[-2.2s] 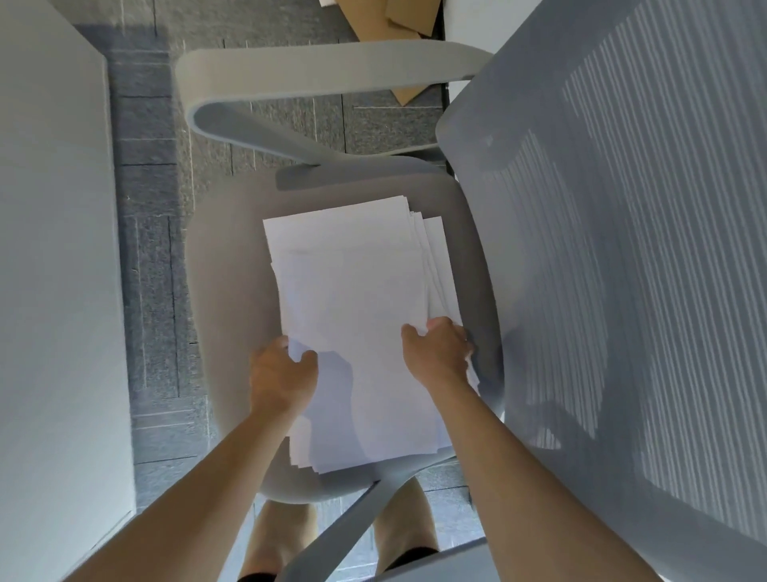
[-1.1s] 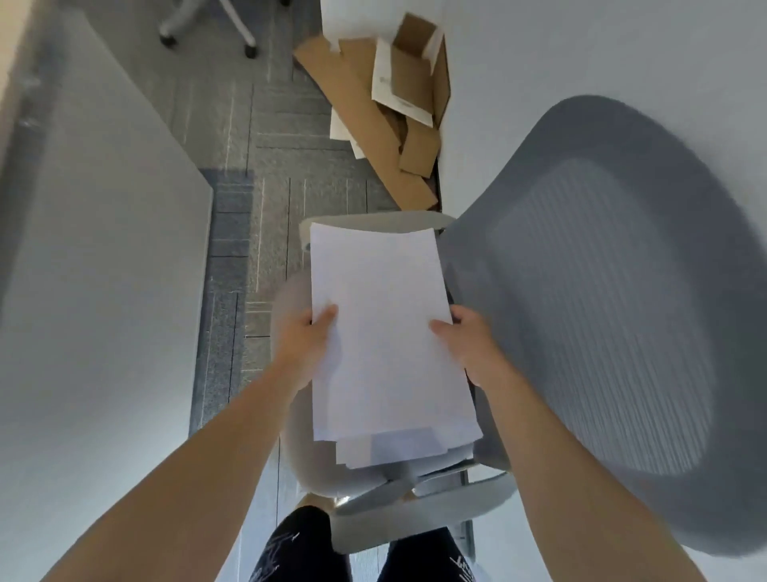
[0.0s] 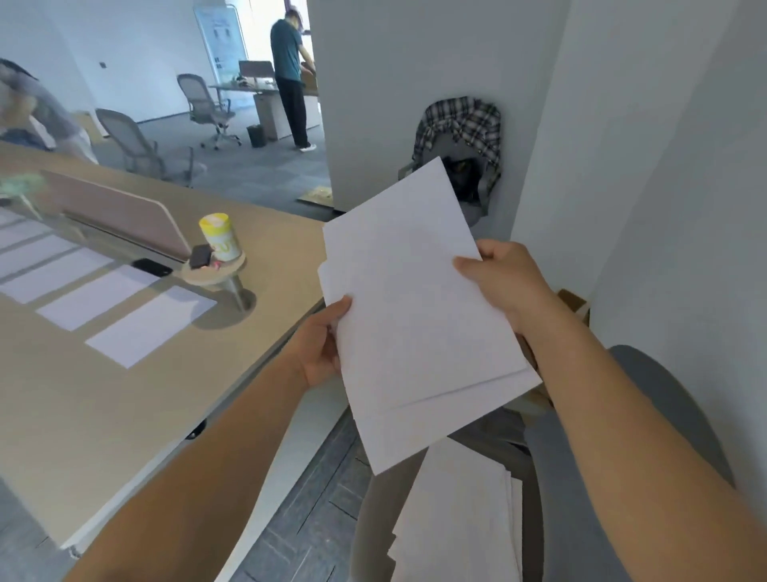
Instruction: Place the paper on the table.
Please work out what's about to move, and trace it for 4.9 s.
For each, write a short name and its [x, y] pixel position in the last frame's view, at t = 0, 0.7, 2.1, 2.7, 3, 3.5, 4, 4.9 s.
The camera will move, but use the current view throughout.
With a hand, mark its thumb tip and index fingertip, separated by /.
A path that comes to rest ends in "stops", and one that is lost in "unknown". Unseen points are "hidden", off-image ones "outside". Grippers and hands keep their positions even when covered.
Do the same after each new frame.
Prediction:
stack of white paper sheets: [417, 318] [80, 398] [84, 362] [65, 368] [65, 374] [70, 344] [189, 351] [215, 357]
left hand: [357, 302]/[369, 307] outside [28, 355]/[15, 358] outside/[16, 355] outside/[14, 354] [9, 305]/[10, 301] [117, 360]/[102, 364] [145, 370]/[145, 365]
right hand: [454, 261]/[451, 257] [56, 352]/[41, 343] [92, 341]/[101, 336] [70, 354]/[71, 346] [61, 360]/[74, 352] [75, 314]/[80, 331] [222, 341]/[212, 345] [254, 343]/[246, 350]

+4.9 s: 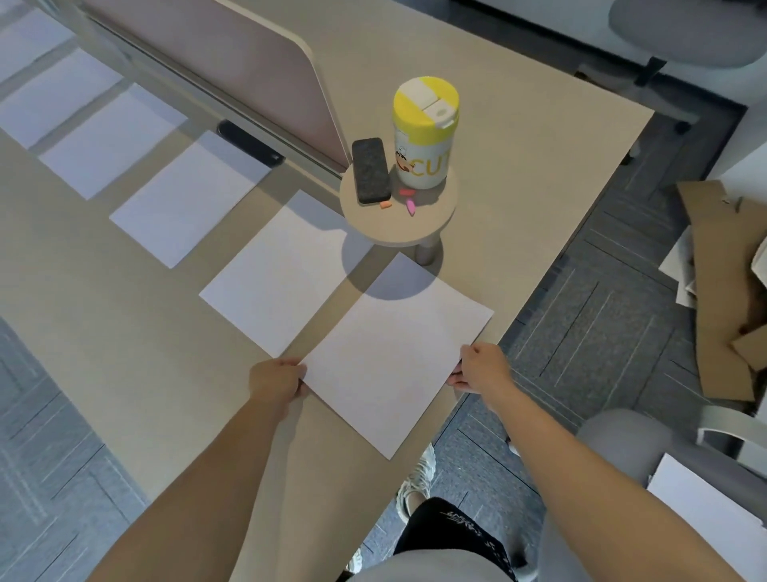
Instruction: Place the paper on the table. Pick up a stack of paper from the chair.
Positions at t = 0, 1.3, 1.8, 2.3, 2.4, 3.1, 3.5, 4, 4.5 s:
stack of white paper sheets: [717, 518] [717, 518] [717, 518] [717, 518] [717, 518] [717, 518] [717, 518] [699, 566] [699, 577]
left hand: [305, 375]/[305, 367] [300, 383]/[302, 376] [313, 398]/[314, 399] [457, 549]/[466, 568] outside outside [683, 567]/[667, 564] [643, 533]/[639, 536] [647, 567]/[650, 580]
right hand: [466, 351]/[456, 364] [466, 360]/[461, 369] [503, 400]/[500, 420] outside outside outside outside outside outside

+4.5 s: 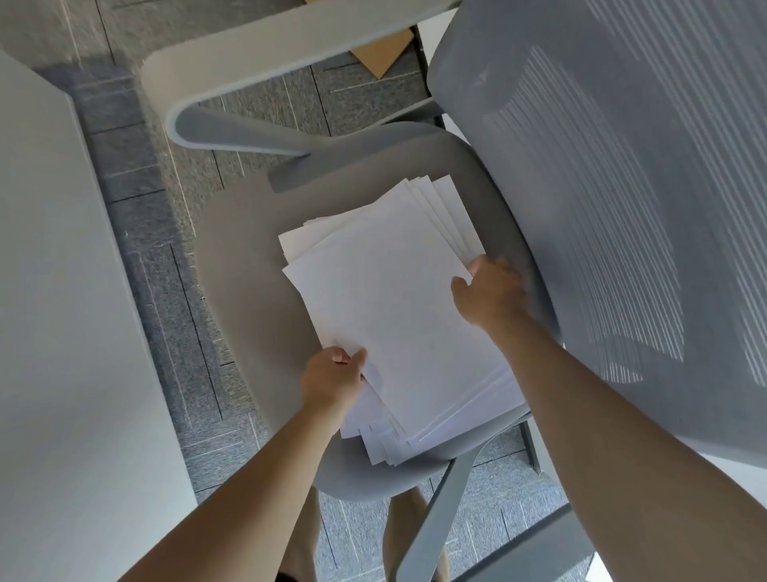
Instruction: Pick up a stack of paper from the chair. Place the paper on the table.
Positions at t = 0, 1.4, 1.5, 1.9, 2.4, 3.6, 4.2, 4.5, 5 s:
stack of white paper sheets: [393, 312] [391, 315] [390, 315] [385, 316] [381, 321] [393, 321] [411, 275] hidden hidden
left hand: [362, 352]/[356, 374] [358, 347]/[349, 372] [363, 346]/[354, 366] [353, 345]/[342, 356] [357, 354]/[350, 364] [358, 336]/[338, 353] unknown
right hand: [461, 273]/[476, 265] [456, 279]/[473, 268] [457, 276]/[473, 268] [444, 281]/[463, 269] [446, 280]/[466, 265] [432, 282]/[436, 274] unknown

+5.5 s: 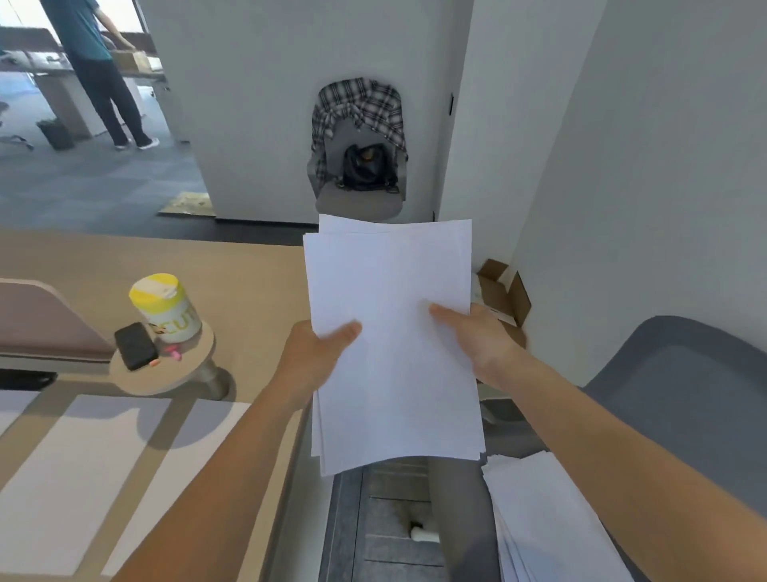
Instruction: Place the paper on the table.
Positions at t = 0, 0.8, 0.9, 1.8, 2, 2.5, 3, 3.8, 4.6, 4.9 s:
stack of white paper sheets: [393, 342] [388, 202] [394, 183] [364, 102] [345, 101] [277, 94] [189, 84] [54, 88] outside outside
left hand: [360, 321]/[357, 321] [369, 202]/[362, 200] [377, 184]/[370, 183] [355, 106]/[348, 104] [338, 106]/[333, 104] [275, 97]/[266, 98] [188, 86]/[179, 87] [48, 93]/[44, 93] outside outside
right hand: [430, 305]/[425, 311] [407, 188]/[410, 191] [413, 172]/[415, 174] [377, 97]/[378, 97] [356, 96]/[356, 94] [284, 88]/[287, 91] [192, 76]/[192, 79] [55, 81]/[65, 82] outside outside

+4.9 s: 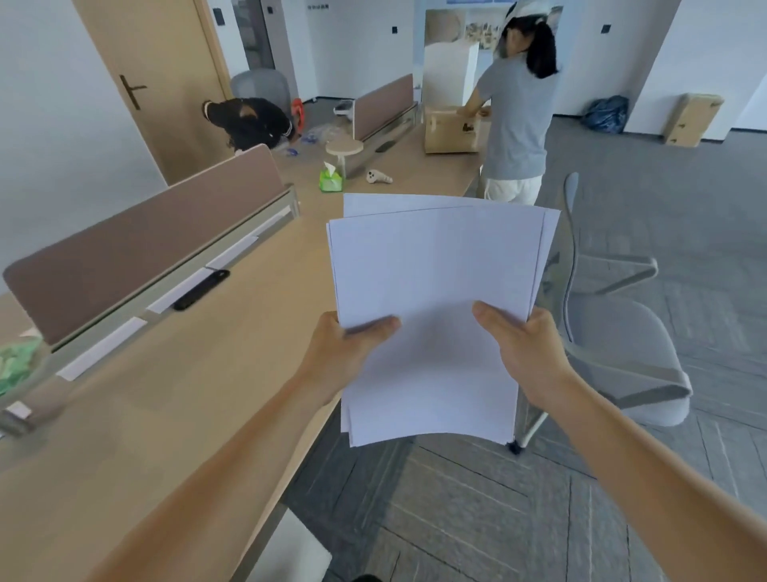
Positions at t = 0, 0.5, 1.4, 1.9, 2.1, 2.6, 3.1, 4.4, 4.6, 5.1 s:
stack of white paper sheets: [436, 319] [412, 188] [358, 164] [357, 176] [358, 174] [361, 178] [362, 174] [364, 171] [359, 170] [345, 210]
left hand: [399, 319]/[396, 313] [389, 196]/[385, 187] [353, 180]/[346, 173] [350, 182]/[344, 185] [353, 179]/[344, 181] [357, 181]/[349, 182] [360, 172]/[345, 178] [343, 164]/[344, 166] [334, 158]/[332, 160] [322, 215]/[329, 215]
right hand: [481, 305]/[473, 327] [435, 178]/[433, 179] [369, 162]/[366, 159] [362, 173]/[358, 164] [363, 166]/[357, 162] [368, 174]/[363, 170] [366, 172]/[363, 168] [362, 165]/[364, 164] [357, 159]/[358, 160] [335, 197]/[341, 198]

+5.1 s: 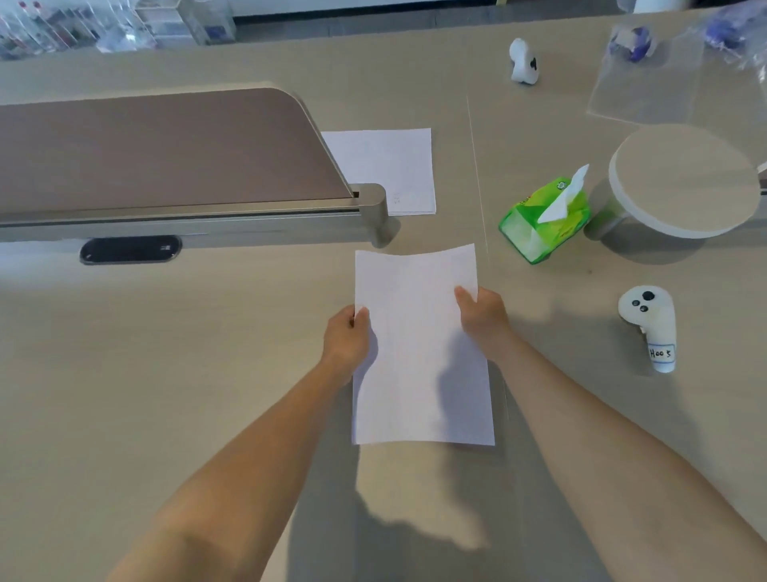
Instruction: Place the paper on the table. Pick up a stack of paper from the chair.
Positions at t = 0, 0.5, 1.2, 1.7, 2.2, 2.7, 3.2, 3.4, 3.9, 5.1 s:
left hand: [361, 310]/[361, 329] [368, 303]/[360, 314] [366, 312]/[359, 313] [343, 365]/[350, 373] outside outside outside outside outside outside
right hand: [457, 289]/[458, 307] [477, 303]/[477, 310] [472, 310]/[481, 314] [435, 351]/[441, 362] outside outside outside outside outside outside

